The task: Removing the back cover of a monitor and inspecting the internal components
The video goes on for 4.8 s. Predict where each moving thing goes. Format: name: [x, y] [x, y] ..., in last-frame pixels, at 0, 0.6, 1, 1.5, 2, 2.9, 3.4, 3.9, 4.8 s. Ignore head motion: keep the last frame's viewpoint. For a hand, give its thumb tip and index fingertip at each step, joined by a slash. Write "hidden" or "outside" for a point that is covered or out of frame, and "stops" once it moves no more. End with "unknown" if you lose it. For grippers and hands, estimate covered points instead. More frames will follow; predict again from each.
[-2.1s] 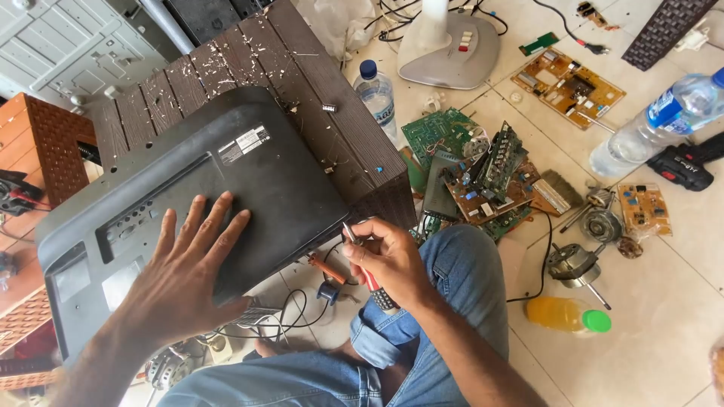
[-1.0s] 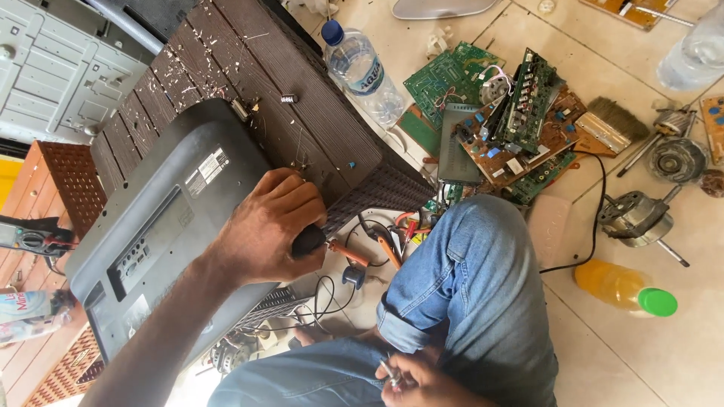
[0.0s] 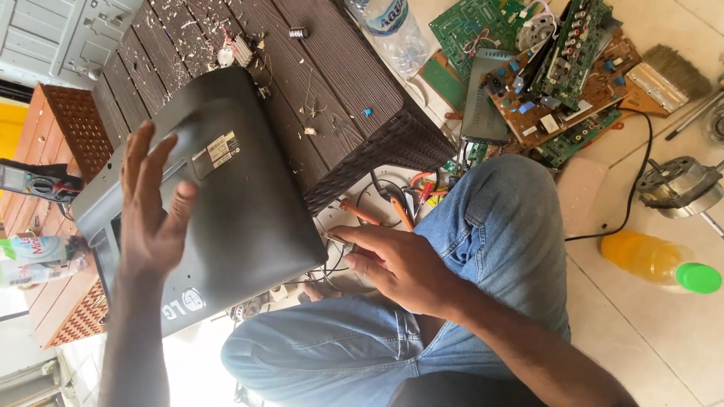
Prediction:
black LG monitor back cover: [198, 209] [205, 207] [203, 212] [199, 207] [195, 209] [183, 216] [172, 219] [166, 224] [168, 231]
red and white screwdriver: [351, 246] [357, 257] [349, 255] [383, 285] [344, 239] [361, 263] [333, 233] [329, 231] [341, 295]
left hand: [187, 187]/[176, 138] [183, 152]/[142, 119] [193, 157]/[152, 123] [193, 152]/[150, 118] [196, 156]/[151, 119] [192, 158]/[150, 114] [318, 299]/[309, 221] [303, 296]/[315, 233] [301, 304]/[338, 270]
right hand: [355, 264]/[339, 235] [357, 268]/[340, 251] [349, 265]/[337, 244] [348, 259]/[333, 267] [332, 249]/[324, 236] [326, 239]/[319, 246] [322, 247]/[318, 225] [323, 244]/[325, 226] [320, 286]/[312, 270]

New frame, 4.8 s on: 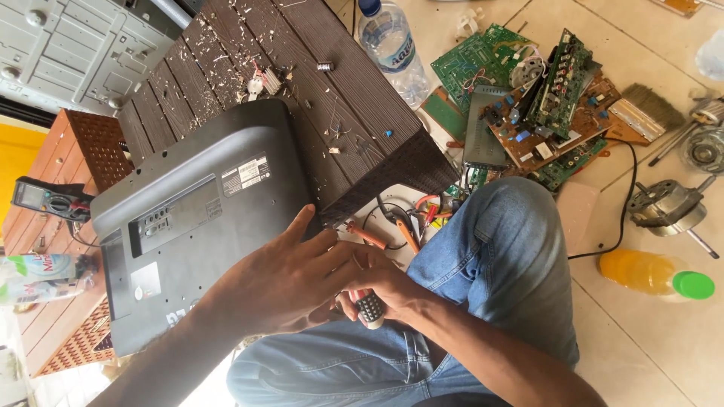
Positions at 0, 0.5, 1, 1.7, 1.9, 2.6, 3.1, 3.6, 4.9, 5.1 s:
black LG monitor back cover: [209, 232] [209, 231] [213, 231] [200, 243] [199, 245] [200, 245] [194, 253] [184, 258] [172, 294] [167, 301]
red and white screwdriver: [362, 296] [356, 305] [355, 309] [373, 268] [360, 244] [348, 232] [342, 234] [331, 254] [315, 238] [309, 242]
left hand: [325, 305]/[362, 268] [332, 300]/[349, 283] [323, 303]/[341, 285] [330, 332]/[339, 316] [326, 346]/[336, 325] [325, 358]/[333, 339] [328, 363]/[331, 346] [329, 354]/[326, 349] [285, 382]/[282, 395] [279, 389]/[280, 395]
right hand: [343, 286]/[334, 274] [334, 285]/[328, 275] [336, 291]/[330, 277] [370, 282]/[350, 240] [349, 261]/[338, 220] [345, 249]/[326, 212] [326, 249]/[320, 224] [321, 224]/[312, 247] [301, 263]/[301, 243] [295, 268]/[293, 246]

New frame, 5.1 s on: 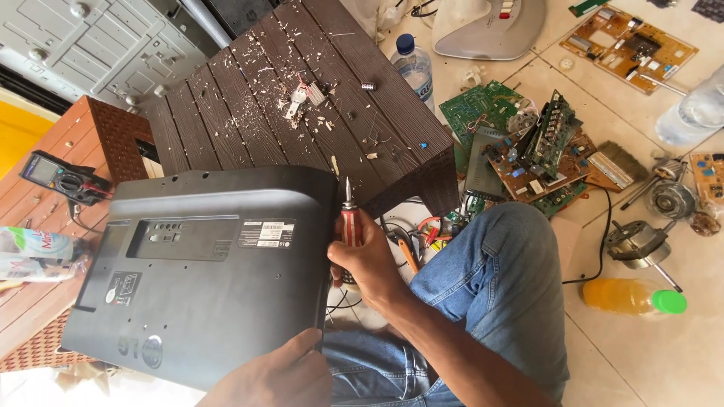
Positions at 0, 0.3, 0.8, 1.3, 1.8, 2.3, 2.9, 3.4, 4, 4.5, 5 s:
black LG monitor back cover: [210, 271] [205, 263] [207, 248] [229, 210] [242, 205] [242, 201] [240, 205] [243, 207] [233, 217] [221, 222] [221, 221]
red and white screwdriver: [350, 232] [348, 238] [353, 257] [349, 285] [371, 280] [363, 270] [356, 283] [355, 282] [351, 293] [351, 288] [370, 251]
left hand: [310, 371]/[312, 377] [310, 373]/[300, 370] [290, 364]/[265, 333] [270, 343]/[288, 272] [292, 299]/[325, 239] [320, 304]/[329, 238] [309, 300]/[325, 238] [313, 300]/[332, 241] [309, 290]/[324, 240] [305, 305]/[322, 243] [318, 311]/[297, 234]
right hand: [334, 254]/[334, 234] [327, 260]/[331, 239] [330, 277]/[341, 259] [321, 302]/[328, 271] [356, 289]/[347, 278] [361, 281]/[353, 271] [356, 297]/[350, 279] [352, 293]/[345, 293] [350, 271]/[342, 274] [343, 266]/[337, 280] [360, 262]/[369, 267]

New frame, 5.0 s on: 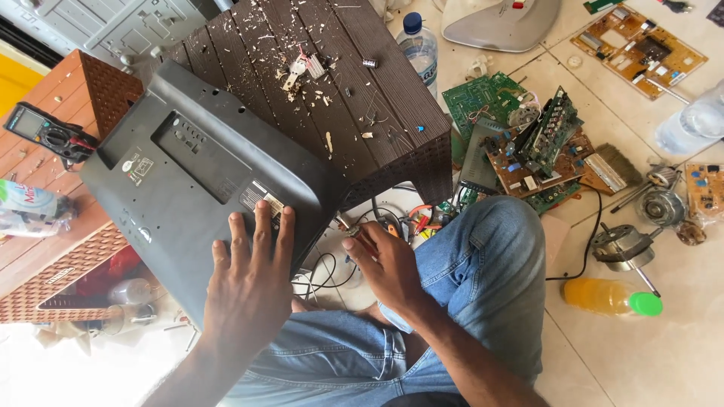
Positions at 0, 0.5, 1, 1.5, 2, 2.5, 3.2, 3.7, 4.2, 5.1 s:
black LG monitor back cover: [206, 192] [205, 191] [197, 193] [191, 196] [190, 196] [185, 193] [172, 203] [181, 210] [222, 206] [224, 180]
red and white screwdriver: [356, 234] [350, 226] [344, 216] [341, 231] [348, 236] [331, 205] [341, 216] [338, 231] [371, 264] [392, 224]
left hand: [300, 291]/[283, 211] [281, 274]/[283, 216] [300, 293]/[278, 216] [274, 283]/[275, 222] [264, 285]/[271, 226] [254, 296]/[265, 233] [245, 303]/[247, 242] [243, 312]/[178, 286] [237, 307]/[194, 277] [189, 290]/[163, 255]
right hand: [346, 244]/[354, 250] [340, 231]/[351, 241] [332, 222]/[341, 231] [337, 220]/[333, 233] [349, 198]/[331, 228] [326, 216]/[342, 226] [336, 223]/[349, 242] [324, 244]/[338, 248] [355, 278]/[364, 286] [373, 234]/[396, 225]

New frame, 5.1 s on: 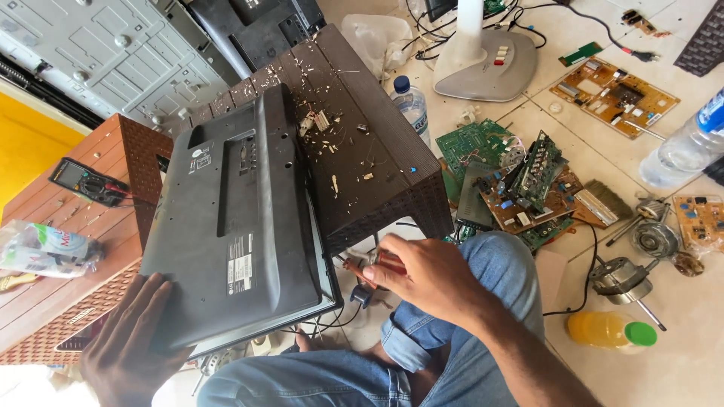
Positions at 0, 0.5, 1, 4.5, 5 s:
black LG monitor back cover: [232, 220] [216, 223] [188, 223] hidden hidden
gray LCD panel with black frame: [319, 266] [298, 265] [298, 260] [234, 248] [234, 245]
red and white screwdriver: [385, 262] [333, 129] [318, 135] [351, 152] [351, 152]
left hand: [190, 325]/[169, 290] [126, 324]/[106, 285] [109, 346]/[82, 270] [145, 358]/[168, 334] [146, 354]/[181, 339]
right hand: [367, 272]/[389, 264] [333, 139]/[340, 136] [326, 135]/[329, 126] unknown

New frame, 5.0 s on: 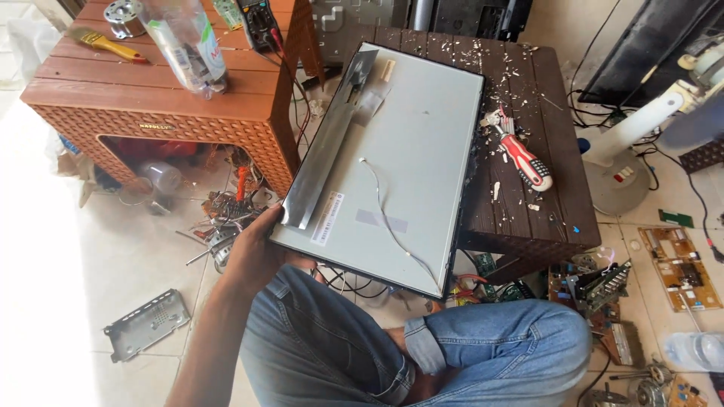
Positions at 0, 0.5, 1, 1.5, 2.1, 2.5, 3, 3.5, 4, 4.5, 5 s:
gray LCD panel with black frame: [385, 167] [389, 174] [408, 178] [510, 153] [506, 177] [492, 185] [452, 178] [440, 174] [496, 97] [461, 15] [458, 41]
red and white screwdriver: [524, 161] [524, 161] [524, 161] hidden hidden hidden hidden hidden hidden [504, 161] hidden
left hand: [274, 206]/[302, 214] [285, 206]/[299, 205] [313, 226]/[335, 235] [450, 216]/[467, 201] [505, 264]/[521, 263] [402, 132]/[419, 137] [371, 112]/[381, 115] [373, 94]/[380, 97] [397, 95]/[402, 92] [343, 45]/[355, 46] [358, 69]/[364, 70]

